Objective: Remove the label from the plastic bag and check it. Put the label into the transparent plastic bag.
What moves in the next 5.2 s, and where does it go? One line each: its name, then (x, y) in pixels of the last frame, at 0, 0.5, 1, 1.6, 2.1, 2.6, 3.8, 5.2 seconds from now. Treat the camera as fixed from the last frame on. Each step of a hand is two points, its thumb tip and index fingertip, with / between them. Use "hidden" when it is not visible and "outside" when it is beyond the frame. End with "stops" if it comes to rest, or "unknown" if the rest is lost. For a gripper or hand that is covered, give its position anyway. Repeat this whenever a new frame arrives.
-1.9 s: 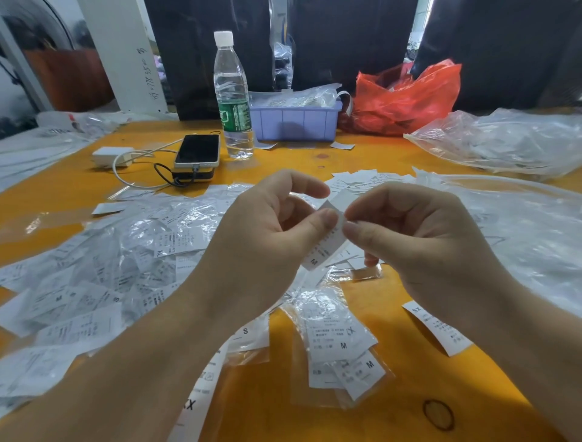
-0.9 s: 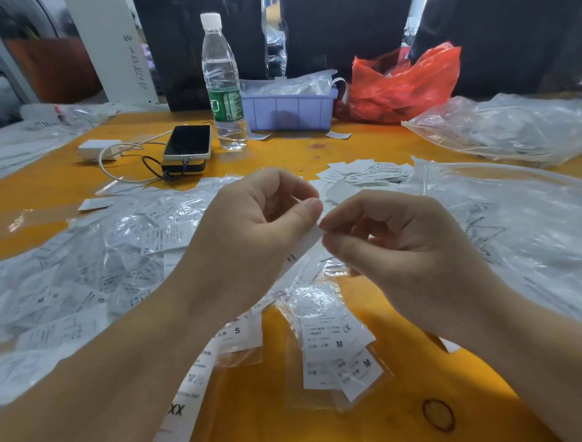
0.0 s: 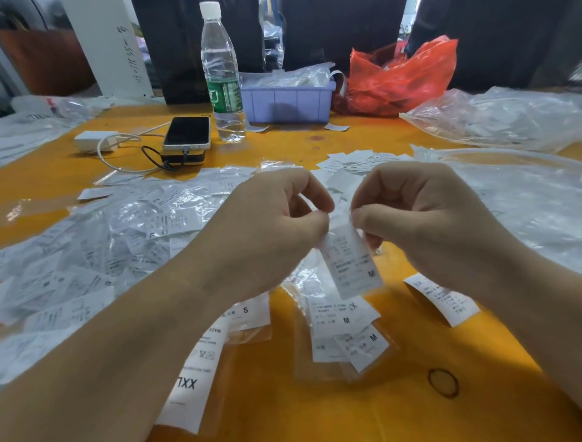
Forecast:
white size M label: (349, 258) (374, 260) (337, 261) (360, 280) hidden hidden hidden hidden
small transparent plastic bag: (350, 258) (375, 263) (337, 260) (360, 279) hidden hidden hidden hidden
white size S label: hidden hidden hidden hidden hidden hidden (322, 210) (332, 202)
left hand: (325, 212)/(336, 213) (383, 233)/(356, 236) (361, 218)/(346, 234) (350, 256)/(349, 242) (265, 215)/(271, 207) (278, 232)/(303, 219) (315, 209)/(326, 205) (307, 170)/(338, 167)
right hand: (355, 216)/(353, 225) (347, 215)/(352, 224) (357, 216)/(357, 224) (354, 241)/(343, 229) (349, 227)/(348, 223) (349, 237)/(337, 228) (353, 189)/(351, 210) (345, 197)/(333, 196)

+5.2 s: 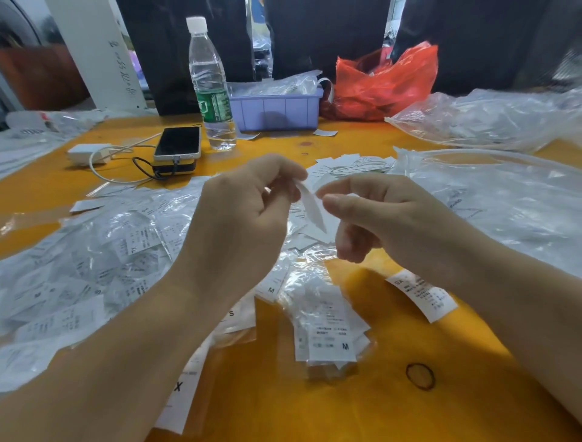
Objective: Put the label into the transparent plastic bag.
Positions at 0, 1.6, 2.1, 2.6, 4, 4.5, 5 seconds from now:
white size S label: (311, 206) (454, 205) (434, 220) (391, 186) (309, 182) (286, 183) (332, 178)
small transparent plastic bag: hidden hidden hidden hidden (316, 245) (317, 205) (320, 221)
large clear plastic bag with printed text: (500, 205) outside outside (474, 183) stops
left hand: (286, 176)/(315, 172) (444, 199)/(439, 220) (423, 214)/(427, 232) (380, 182)/(389, 202) (301, 179)/(301, 143) (285, 173)/(291, 165) (315, 193)/(312, 212)
right hand: (324, 200)/(314, 200) (504, 249)/(496, 244) (498, 224)/(467, 224) (494, 183)/(471, 187) (312, 233)/(291, 190) (295, 184)/(288, 185) (317, 195)/(311, 194)

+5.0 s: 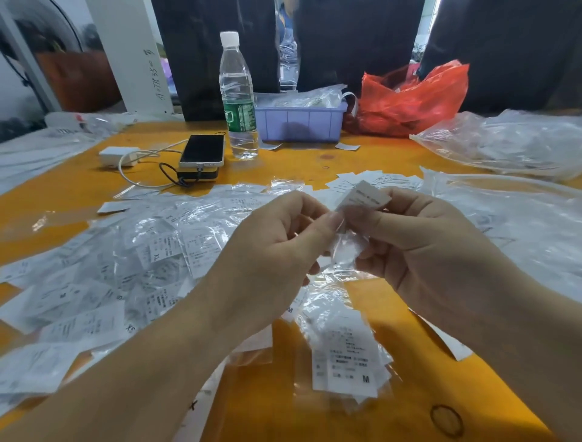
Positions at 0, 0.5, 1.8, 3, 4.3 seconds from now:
white size S label: (362, 202) (373, 203) (372, 194) (351, 199) (371, 176)
small transparent plastic bag: (346, 244) (338, 222) (325, 220) (332, 253) (338, 239)
left hand: (343, 216)/(337, 234) (341, 224)/(343, 242) (328, 216)/(325, 222) (345, 227)/(337, 242) (343, 227)/(341, 234)
right hand: (346, 219)/(338, 216) (355, 221)/(355, 198) (371, 181)/(360, 211) (339, 243)/(325, 218) (354, 204)/(343, 192)

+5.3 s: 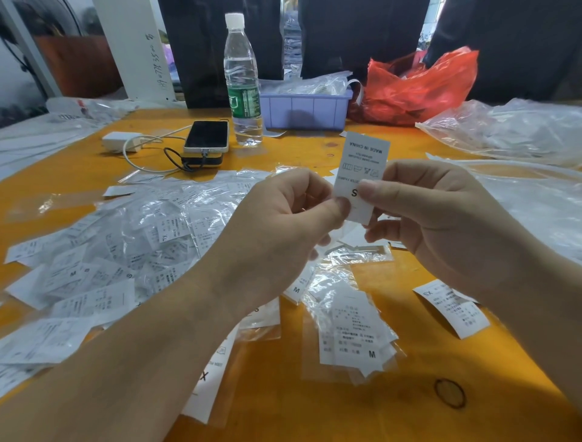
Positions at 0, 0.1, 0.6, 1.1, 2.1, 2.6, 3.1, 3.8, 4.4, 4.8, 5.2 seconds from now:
white size S label: (360, 177) (361, 176) (355, 177) (361, 172) (348, 183) (338, 212) (325, 228) (361, 285) (351, 298) (297, 243) hidden
small transparent plastic bag: (341, 223) (340, 223) (329, 236) (326, 232) (329, 218) (331, 223) (322, 234) (361, 288) (351, 300) (299, 250) hidden
left hand: (349, 198)/(346, 209) (346, 200)/(346, 210) (346, 202)/(357, 207) (342, 197)/(350, 200) (344, 191)/(344, 207) (347, 193)/(348, 205) (340, 188)/(343, 207) (353, 240)/(353, 234) (340, 245)/(341, 238) (307, 225)/(315, 206) (298, 246)/(296, 196)
right hand: (356, 191)/(348, 199) (369, 180)/(366, 195) (366, 181)/(354, 195) (366, 185)/(354, 193) (348, 206)/(334, 204) (366, 185)/(364, 199) (344, 209)/(336, 219) (348, 249)/(345, 249) (341, 260)/(340, 259) (350, 227)/(349, 224) (345, 236)/(337, 213)

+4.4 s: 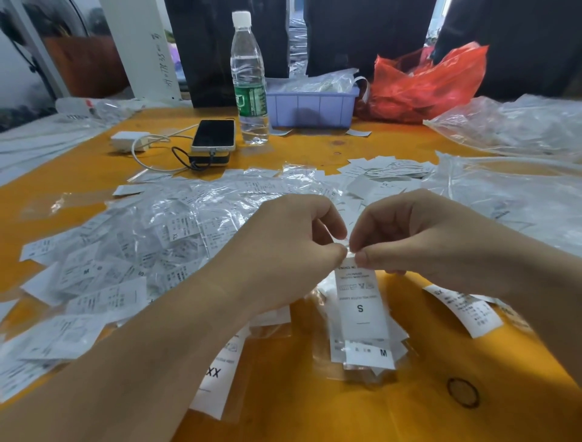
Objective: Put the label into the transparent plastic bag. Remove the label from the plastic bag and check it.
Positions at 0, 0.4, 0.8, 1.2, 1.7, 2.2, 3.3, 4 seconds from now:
white size S label: (361, 296) (306, 242) hidden hidden hidden hidden hidden hidden
small transparent plastic bag: (361, 299) (307, 249) hidden hidden hidden hidden hidden hidden
white size M label: hidden hidden hidden hidden (355, 237) (346, 217) (343, 223) (340, 215)
left hand: (349, 244)/(350, 237) (316, 224)/(324, 205) (306, 244)/(304, 194) (305, 215)/(311, 199) (348, 235)/(345, 233) (338, 217)/(345, 215) (341, 203)/(340, 219) (335, 196)/(337, 210)
right hand: (351, 259)/(349, 258) (359, 226)/(358, 223) (353, 234)/(346, 212) (352, 239)/(349, 246) (353, 210)/(351, 218) (352, 215)/(345, 223) (366, 220)/(369, 232) (377, 206)/(370, 185)

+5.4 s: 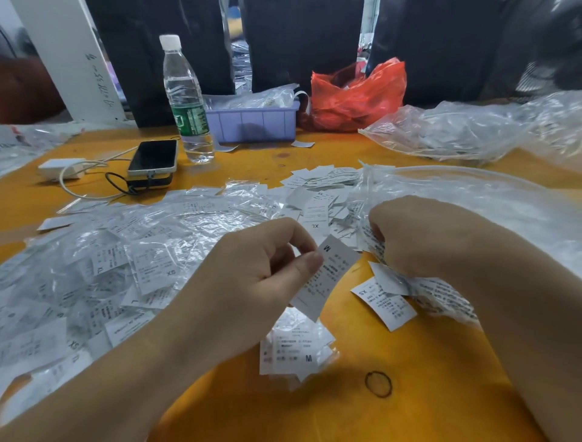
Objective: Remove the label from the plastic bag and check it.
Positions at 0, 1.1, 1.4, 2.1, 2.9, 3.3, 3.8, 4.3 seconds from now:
white size M label: (323, 276) (316, 275) (320, 278) (260, 236) (279, 232) (277, 233) (275, 234) (277, 205)
small transparent plastic bag: hidden hidden hidden (291, 224) (277, 213) (271, 231) (262, 205) (229, 180)
large clear plastic bag with printed text: (482, 219) (509, 248) (518, 248) (426, 216) stops
left hand: (328, 254)/(321, 266) (314, 259)/(316, 264) (317, 263)/(320, 266) (258, 210)/(258, 206) (293, 229)/(289, 235) (318, 249)/(297, 242) (271, 209)/(279, 221) (248, 186)/(255, 208)
right hand: (396, 240)/(387, 247) (410, 256)/(392, 217) (409, 259)/(388, 206) (292, 209)/(295, 127) (280, 213)/(298, 163) (281, 220)/(288, 181) (270, 209)/(271, 207) (275, 217)/(272, 221)

